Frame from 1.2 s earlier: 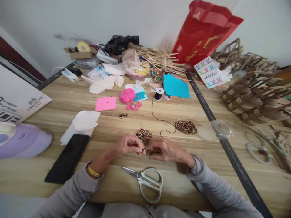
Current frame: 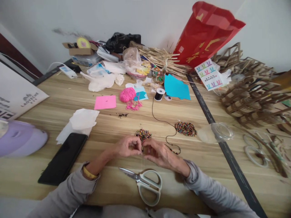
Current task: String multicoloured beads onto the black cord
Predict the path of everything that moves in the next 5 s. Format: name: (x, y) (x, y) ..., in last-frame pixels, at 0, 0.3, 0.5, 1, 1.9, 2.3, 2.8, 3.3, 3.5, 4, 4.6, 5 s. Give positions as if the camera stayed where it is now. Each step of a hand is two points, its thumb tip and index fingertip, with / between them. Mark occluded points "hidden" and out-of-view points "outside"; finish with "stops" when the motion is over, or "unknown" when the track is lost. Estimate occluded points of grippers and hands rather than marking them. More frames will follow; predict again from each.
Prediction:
black cord: (167, 145) (167, 144) (166, 143) (157, 158) (165, 145) (166, 143) (172, 147) (172, 145) stops
small bead: (143, 151) (144, 156) (147, 161) hidden hidden hidden hidden hidden hidden hidden hidden hidden
left hand: (143, 154)/(139, 151) (142, 156)/(139, 153) (141, 157)/(138, 154) (139, 155)/(136, 151) (141, 151)/(141, 151) (142, 148)/(143, 147) (147, 145)/(148, 147) (148, 144)/(148, 144) (146, 144)/(146, 145) (145, 145)/(146, 146) (145, 142)/(145, 142) (145, 148)/(143, 145)
right hand: (145, 158)/(143, 148) (146, 158)/(146, 160) (148, 166)/(149, 164) (153, 167)/(152, 166) (145, 153)/(142, 154) (147, 149)/(145, 151) (152, 140)/(152, 142) (151, 140)/(150, 142) (151, 141)/(150, 142) (150, 141)/(150, 143) (150, 142)/(150, 144) (149, 144)/(150, 147)

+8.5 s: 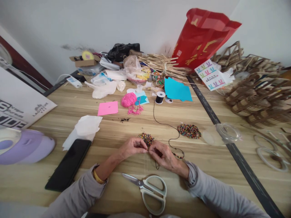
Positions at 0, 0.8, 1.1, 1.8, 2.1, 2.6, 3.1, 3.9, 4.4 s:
small bead: (147, 150) (147, 150) (148, 150) (148, 151) (148, 151) (148, 152) (149, 158) hidden hidden
right hand: (151, 152)/(150, 154) (150, 152)/(150, 154) (150, 152)/(150, 154) (149, 155)/(149, 155) (149, 154)/(149, 155) (149, 156)/(149, 155) (149, 157)/(151, 155) (153, 146)/(153, 149) (153, 146)/(152, 149)

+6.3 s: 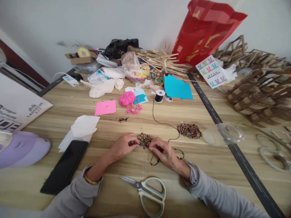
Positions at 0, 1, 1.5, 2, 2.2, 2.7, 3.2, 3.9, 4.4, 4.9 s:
small bead: hidden hidden (141, 144) (144, 151) stops
left hand: (137, 145)/(139, 146) (139, 145)/(141, 146) (141, 147)/(141, 146) (144, 155)/(143, 153) (144, 154)/(144, 153) (144, 151)/(143, 151) (143, 153)/(144, 152) stops
right hand: (151, 147)/(150, 150) (150, 148)/(151, 150) (150, 148)/(150, 151) (149, 152)/(149, 156) stops

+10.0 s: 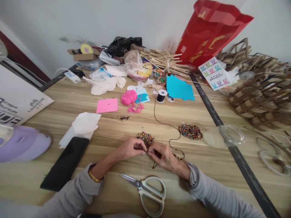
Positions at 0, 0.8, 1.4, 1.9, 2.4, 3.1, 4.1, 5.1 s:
small bead: (147, 151) (147, 153) (149, 157) hidden hidden hidden hidden hidden
left hand: (146, 154)/(146, 153) (147, 156)/(145, 153) (147, 153)/(145, 152) (148, 153)/(146, 152) (146, 153)/(145, 153) (137, 141)/(138, 142) (138, 140)/(140, 143) (145, 138)/(148, 139)
right hand: (149, 153)/(149, 156) (148, 154)/(149, 155) (149, 158)/(151, 159) (148, 156)/(149, 154) (149, 153)/(148, 156) (150, 152)/(149, 155) (150, 152)/(149, 154) (155, 132)/(153, 135)

